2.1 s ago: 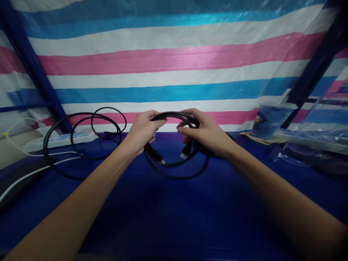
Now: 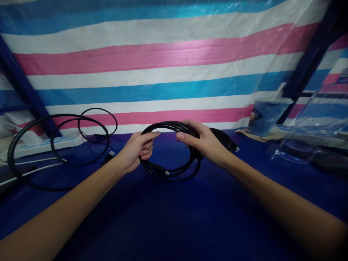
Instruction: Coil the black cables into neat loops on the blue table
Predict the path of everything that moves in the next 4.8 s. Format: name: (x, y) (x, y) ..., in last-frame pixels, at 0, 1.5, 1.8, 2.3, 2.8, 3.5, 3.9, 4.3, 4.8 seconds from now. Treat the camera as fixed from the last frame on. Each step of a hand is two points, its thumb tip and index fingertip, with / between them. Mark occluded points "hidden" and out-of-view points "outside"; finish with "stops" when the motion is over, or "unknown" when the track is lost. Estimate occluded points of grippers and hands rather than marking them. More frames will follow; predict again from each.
black HDMI cable: (170, 150) (168, 151) (171, 146) (174, 143) (171, 141) (177, 142) (173, 148) (174, 152) (173, 146)
left hand: (162, 133)/(144, 144) (165, 139)/(154, 148) (166, 137)/(150, 150) (157, 141)/(159, 136) (151, 137)/(152, 136) (165, 145)/(160, 132) (165, 133)/(162, 144) (171, 147)/(155, 157) (155, 122)/(159, 133)
right hand: (175, 134)/(175, 133) (173, 145)/(174, 152) (176, 138)/(175, 137) (180, 137)/(177, 135) (180, 137)/(178, 135) (187, 133)/(184, 133) (178, 143)/(176, 140) (179, 148)/(176, 147) (182, 132)/(173, 128)

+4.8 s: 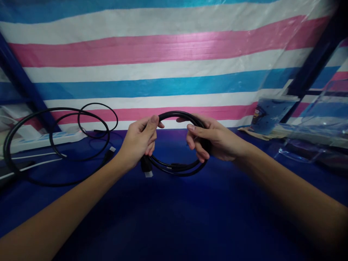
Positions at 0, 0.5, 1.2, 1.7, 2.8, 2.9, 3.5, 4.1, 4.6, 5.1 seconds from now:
black HDMI cable: (177, 143) (181, 152) (193, 120) (174, 146) (177, 146) (178, 147) (178, 146) (176, 149) (182, 144) (178, 136)
left hand: (160, 117)/(162, 129) (179, 135)/(176, 139) (158, 122)/(183, 137) (167, 129)/(158, 132) (173, 132)/(156, 144) (170, 127)/(154, 145) (167, 125)/(152, 144) (169, 126)/(160, 145) (165, 126)/(172, 135) (169, 126)/(171, 123)
right hand: (187, 127)/(178, 124) (178, 138)/(183, 143) (209, 102)/(213, 113) (181, 133)/(184, 121) (178, 133)/(194, 146) (180, 137)/(187, 144) (191, 155)/(190, 148) (179, 136)/(186, 136) (190, 117)/(205, 132) (193, 113)/(201, 132)

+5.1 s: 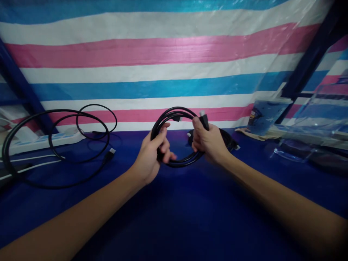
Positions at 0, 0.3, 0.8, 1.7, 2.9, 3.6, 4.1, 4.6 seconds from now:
black HDMI cable: (178, 137) (176, 136) (177, 145) (175, 147) (177, 147) (180, 151) (176, 147) (175, 146)
left hand: (170, 127)/(172, 124) (153, 116)/(163, 136) (161, 129)/(153, 153) (168, 129)/(153, 147) (173, 137)/(150, 150) (178, 146)/(156, 155) (169, 138)/(147, 151) (172, 140)/(150, 154)
right hand: (193, 115)/(201, 133) (185, 123)/(191, 136) (183, 132)/(192, 145) (185, 139)/(195, 146) (181, 136)/(182, 143) (180, 138)/(189, 144) (188, 154)/(181, 143) (183, 132)/(185, 134)

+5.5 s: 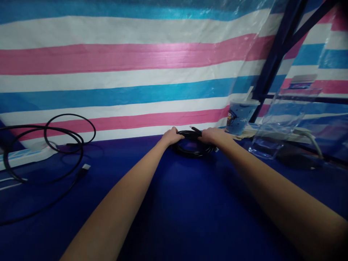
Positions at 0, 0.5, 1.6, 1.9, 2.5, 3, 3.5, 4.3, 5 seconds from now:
black HDMI cable: (190, 139) (192, 140) (188, 133) (186, 134) (194, 133) (192, 139) (192, 142) (195, 144) (197, 146)
coiled black cable bundle: (194, 148) (194, 148) (189, 139) (188, 141) (197, 140) (196, 144) (198, 147) (197, 150) (200, 152)
left hand: (184, 137)/(179, 133) (186, 143)/(184, 135) (180, 131)/(179, 125) (176, 135)/(174, 123) (188, 136)/(187, 122) (189, 136)/(186, 124) (188, 147)/(183, 142) (186, 145)/(182, 146) (186, 145)/(188, 135)
right hand: (197, 138)/(201, 137) (198, 135)/(204, 134) (195, 127)/(194, 122) (193, 135)/(194, 129) (204, 128)/(204, 122) (203, 129)/(200, 123) (198, 137)/(202, 139) unknown

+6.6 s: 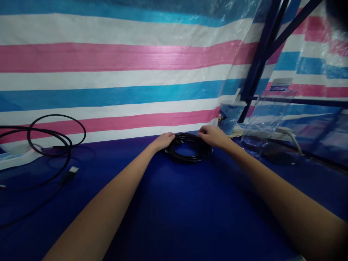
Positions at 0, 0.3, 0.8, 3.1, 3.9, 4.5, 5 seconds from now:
black HDMI cable: (188, 146) (189, 146) (188, 146) (174, 147) stops
black HDMI cable: (38, 162) (38, 162) (38, 162) outside (96, 157) (121, 172) (141, 179)
left hand: (177, 136)/(179, 139) (176, 132)/(178, 135) (173, 135)/(173, 134) (57, 195)/(52, 186) (102, 135)/(100, 119) (101, 125)/(115, 132) (137, 152)/(134, 164)
right hand: (200, 134)/(199, 136) (200, 132)/(199, 135) (201, 132)/(200, 135) (173, 127)/(169, 122) (142, 133)/(139, 135) (138, 143)/(134, 147) (145, 144)/(138, 143)

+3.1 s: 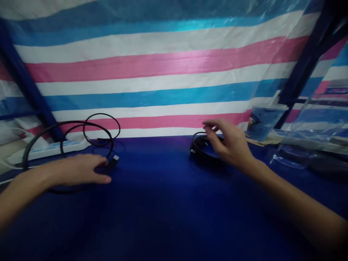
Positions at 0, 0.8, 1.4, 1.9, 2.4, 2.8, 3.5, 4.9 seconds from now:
black HDMI cable: (72, 151) (138, 150) (160, 164) (177, 172) (177, 171) (177, 167) (167, 157) (170, 136)
left hand: (111, 175)/(106, 169) (142, 132)/(140, 119) (149, 124)/(155, 130) (179, 148)/(172, 158) (160, 138)/(158, 129) (169, 148)/(169, 149) (158, 145)/(158, 141) (148, 136)/(157, 140)
right hand: (208, 129)/(202, 124) (176, 133)/(172, 134) (173, 141)/(169, 145) (178, 143)/(170, 141) (179, 136)/(174, 125) (179, 136)/(178, 142) (175, 145)/(173, 147) (186, 128)/(183, 123)

